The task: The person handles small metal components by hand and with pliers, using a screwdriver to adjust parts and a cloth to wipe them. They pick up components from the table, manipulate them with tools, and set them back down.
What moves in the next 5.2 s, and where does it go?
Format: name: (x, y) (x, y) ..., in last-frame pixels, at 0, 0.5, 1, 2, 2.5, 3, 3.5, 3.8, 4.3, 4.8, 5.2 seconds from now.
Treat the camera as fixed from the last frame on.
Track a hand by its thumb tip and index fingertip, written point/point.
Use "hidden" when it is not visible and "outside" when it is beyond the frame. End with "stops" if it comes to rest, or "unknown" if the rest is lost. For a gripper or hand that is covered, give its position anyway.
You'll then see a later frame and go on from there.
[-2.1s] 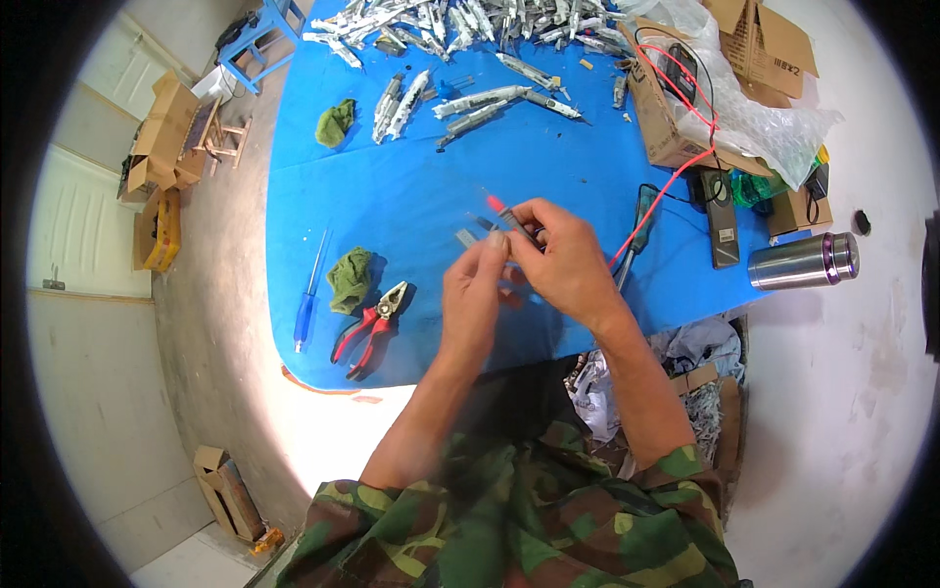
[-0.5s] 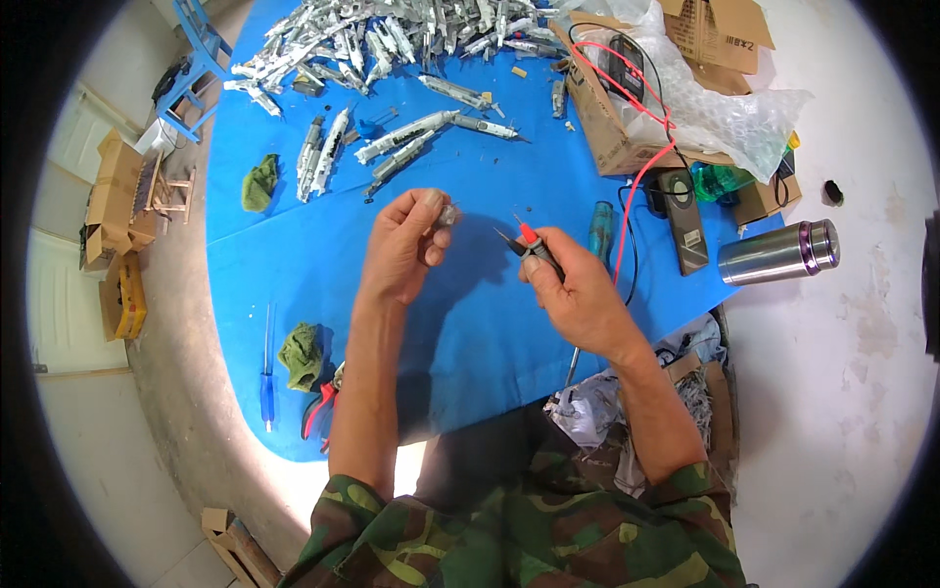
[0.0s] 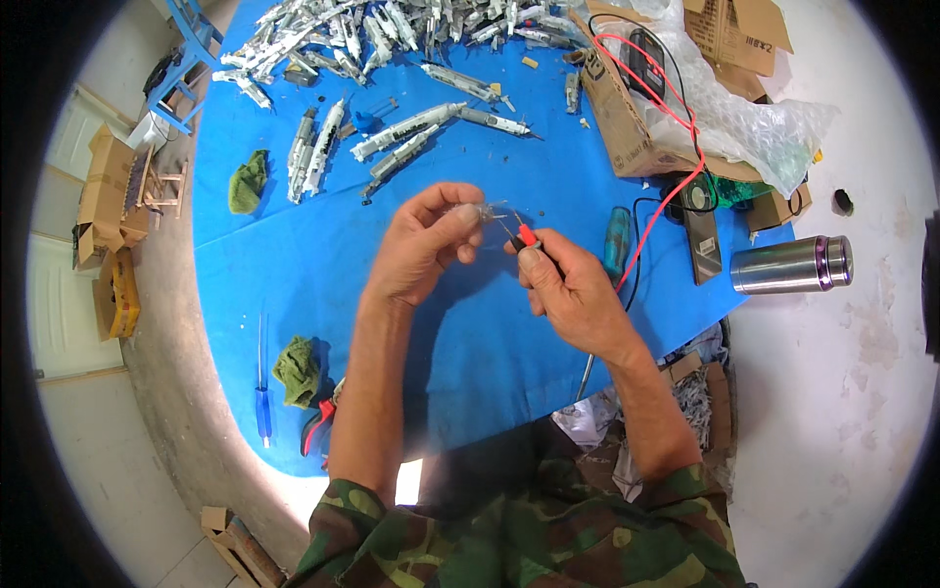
red and black test probes: (533, 245) (561, 231) (602, 257) (549, 349) (541, 360) (539, 356) (537, 358) (536, 360) (535, 363) stops
small grey metal component: (479, 215) (462, 204) (469, 297) (485, 360) (476, 357) (477, 351) (477, 353) (476, 355) (474, 358) stops
left hand: (469, 209)/(476, 198) (473, 206)/(468, 190) (478, 308)/(465, 276) (493, 375)/(477, 338) (488, 368)/(471, 336) (486, 365)/(470, 334) (486, 367)/(470, 336) (484, 367)/(470, 336) (484, 371)/(469, 341) (484, 378)/(473, 347) (484, 379)/(474, 350)
right hand: (524, 260)/(516, 258) (550, 239)/(541, 225) (588, 260)/(573, 248) (551, 369)/(545, 334) (532, 383)/(530, 346) (529, 377)/(526, 342) (530, 378)/(524, 342) (528, 379)/(523, 342) (528, 383)/(521, 342) (527, 386)/(520, 347) (528, 390)/(521, 353)

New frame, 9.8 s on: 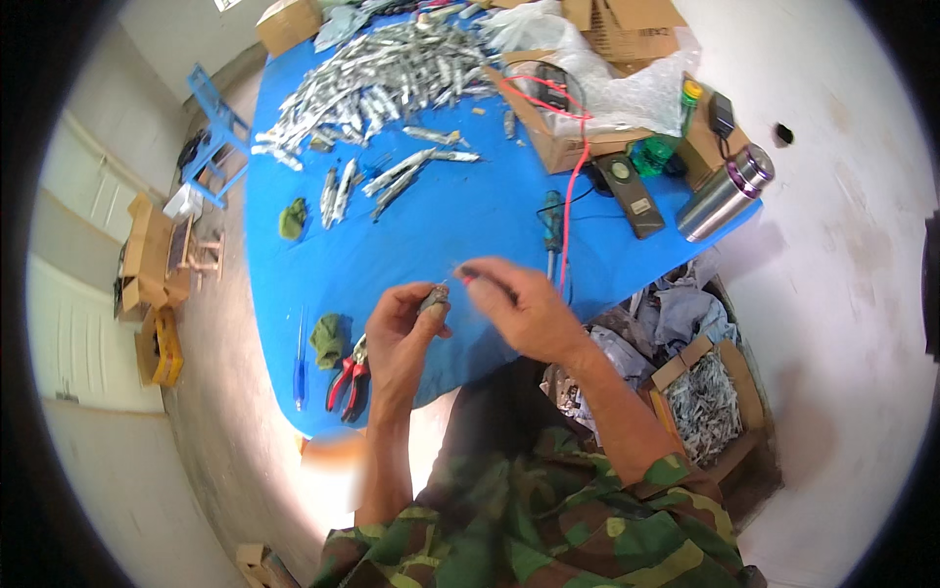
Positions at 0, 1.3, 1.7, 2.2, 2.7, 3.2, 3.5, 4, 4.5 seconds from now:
red and black test probes: (473, 276) (519, 279) (511, 278) (507, 274) (494, 260) (496, 255) (496, 256) (524, 231) (585, 217)
small grey metal component: (435, 298) (338, 449) hidden hidden hidden hidden hidden hidden hidden
left hand: (437, 307)/(431, 291) (338, 454)/(344, 456) (412, 474)/(414, 479) (347, 466)/(353, 465) (284, 409)/(283, 403) (303, 383)/(298, 377) (324, 360)/(318, 352) (360, 337)/(357, 330) (400, 317)/(394, 309)
right hand: (477, 285)/(470, 272) (506, 284)/(509, 269) (502, 282)/(504, 268) (503, 278)/(501, 262) (496, 269)/(494, 250) (497, 262)/(499, 242) (496, 264)/(499, 244) (527, 243)/(529, 224) (580, 221)/(590, 205)

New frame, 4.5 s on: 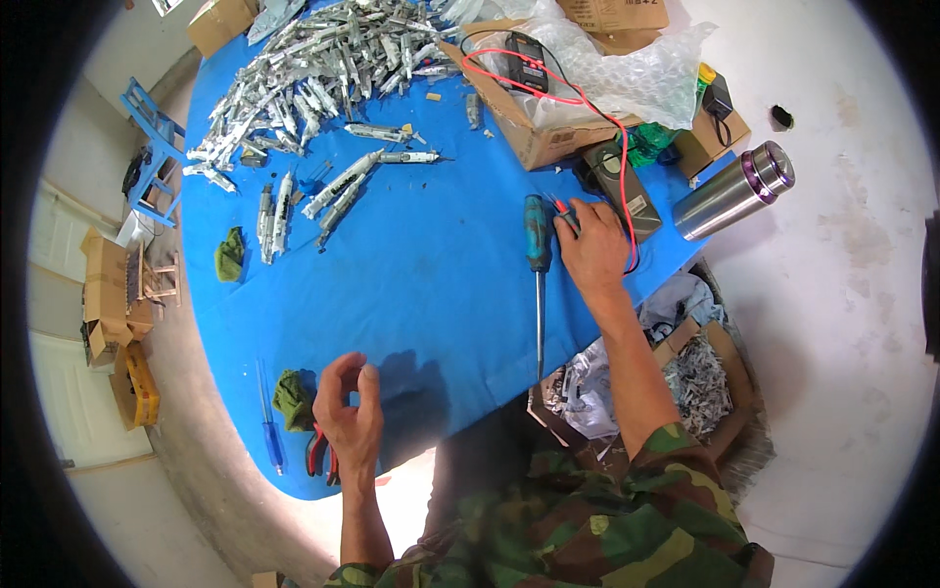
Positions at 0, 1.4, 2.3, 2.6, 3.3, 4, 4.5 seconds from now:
long grey metal component: (342, 206) (331, 209) (446, 463) (436, 489) (428, 449) (442, 428) (450, 425)
green cloth: (292, 398) (292, 398) (292, 398) (292, 398) (292, 398) (301, 378) (408, 459)
left hand: (366, 369)/(358, 359) (307, 241)/(303, 235) (397, 475)/(393, 468) (392, 493)/(385, 478) (346, 455)/(333, 443) (304, 394)/(295, 374) (396, 475)/(401, 463)
right hand: (563, 223)/(574, 203) (576, 272)/(574, 263) (478, 460)/(462, 434) (465, 490)/(455, 469) (449, 460)/(447, 469) (463, 445)/(441, 436) (465, 444)/(448, 437)

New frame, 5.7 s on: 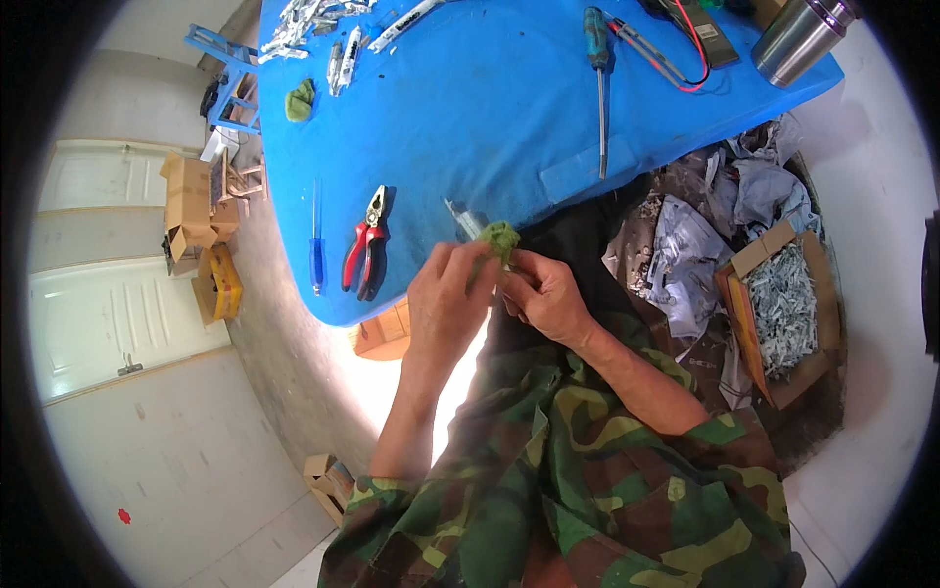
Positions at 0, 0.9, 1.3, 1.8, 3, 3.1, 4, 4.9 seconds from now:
long grey metal component: (479, 234) (486, 257) (475, 248) (473, 237) (477, 259) stops
green cloth: (498, 243) (481, 224) (450, 201) (487, 237) (462, 222) (458, 213) (448, 219) (440, 213)
left hand: (490, 261)/(482, 248) (471, 236)/(465, 230) (444, 212)/(435, 207) (477, 255)/(472, 245) (451, 224)/(447, 221) (445, 215)/(441, 212) (434, 216)/(428, 210) (436, 221)/(429, 214)
right hand: (497, 276)/(488, 261) (493, 286)/(492, 262) (489, 276)/(478, 276) (490, 275)/(483, 282) (488, 285)/(482, 270) stops

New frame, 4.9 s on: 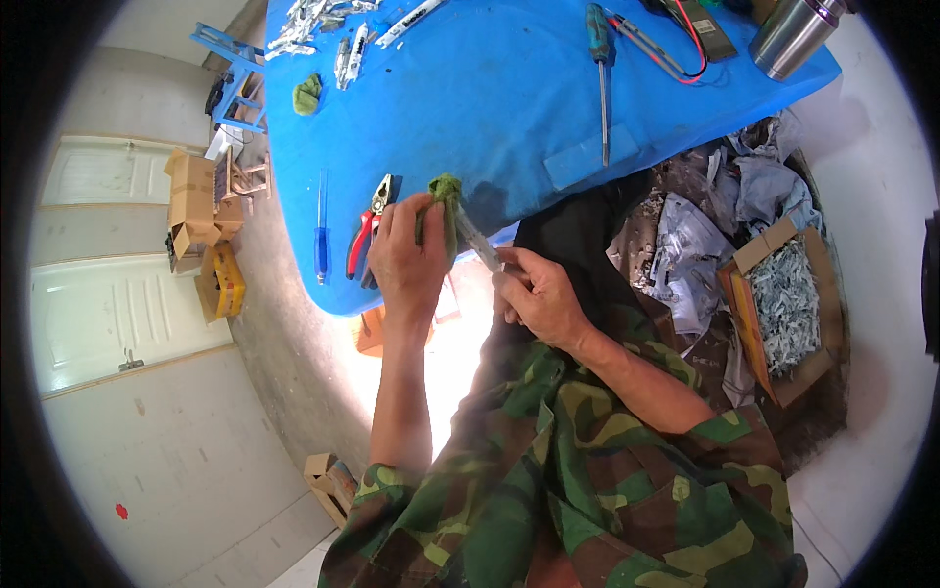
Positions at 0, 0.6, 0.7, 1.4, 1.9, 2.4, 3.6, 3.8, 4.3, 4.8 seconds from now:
long grey metal component: (479, 244) (482, 249) (483, 246) (490, 245) (481, 224) (492, 243) (497, 238) (486, 225) (498, 234) (488, 217)
green cloth: (445, 200) (462, 213) (457, 209) (473, 205) (502, 243) (469, 194) (467, 214) (513, 245) (480, 189) (511, 235)
left hand: (441, 210)/(434, 202) (446, 219)/(443, 211) (441, 212)/(437, 203) (464, 213)/(463, 202) (491, 262)/(488, 246) (458, 194)/(452, 186) (459, 221)/(453, 212) (503, 264)/(498, 249) (467, 189)/(462, 183) (494, 249)/(492, 237)
right hand: (497, 277)/(488, 260) (497, 281)/(486, 261) (498, 279)/(487, 259) (506, 272)/(489, 250) (511, 266)/(491, 252) (511, 266)/(489, 254) (517, 250)/(495, 257) stops

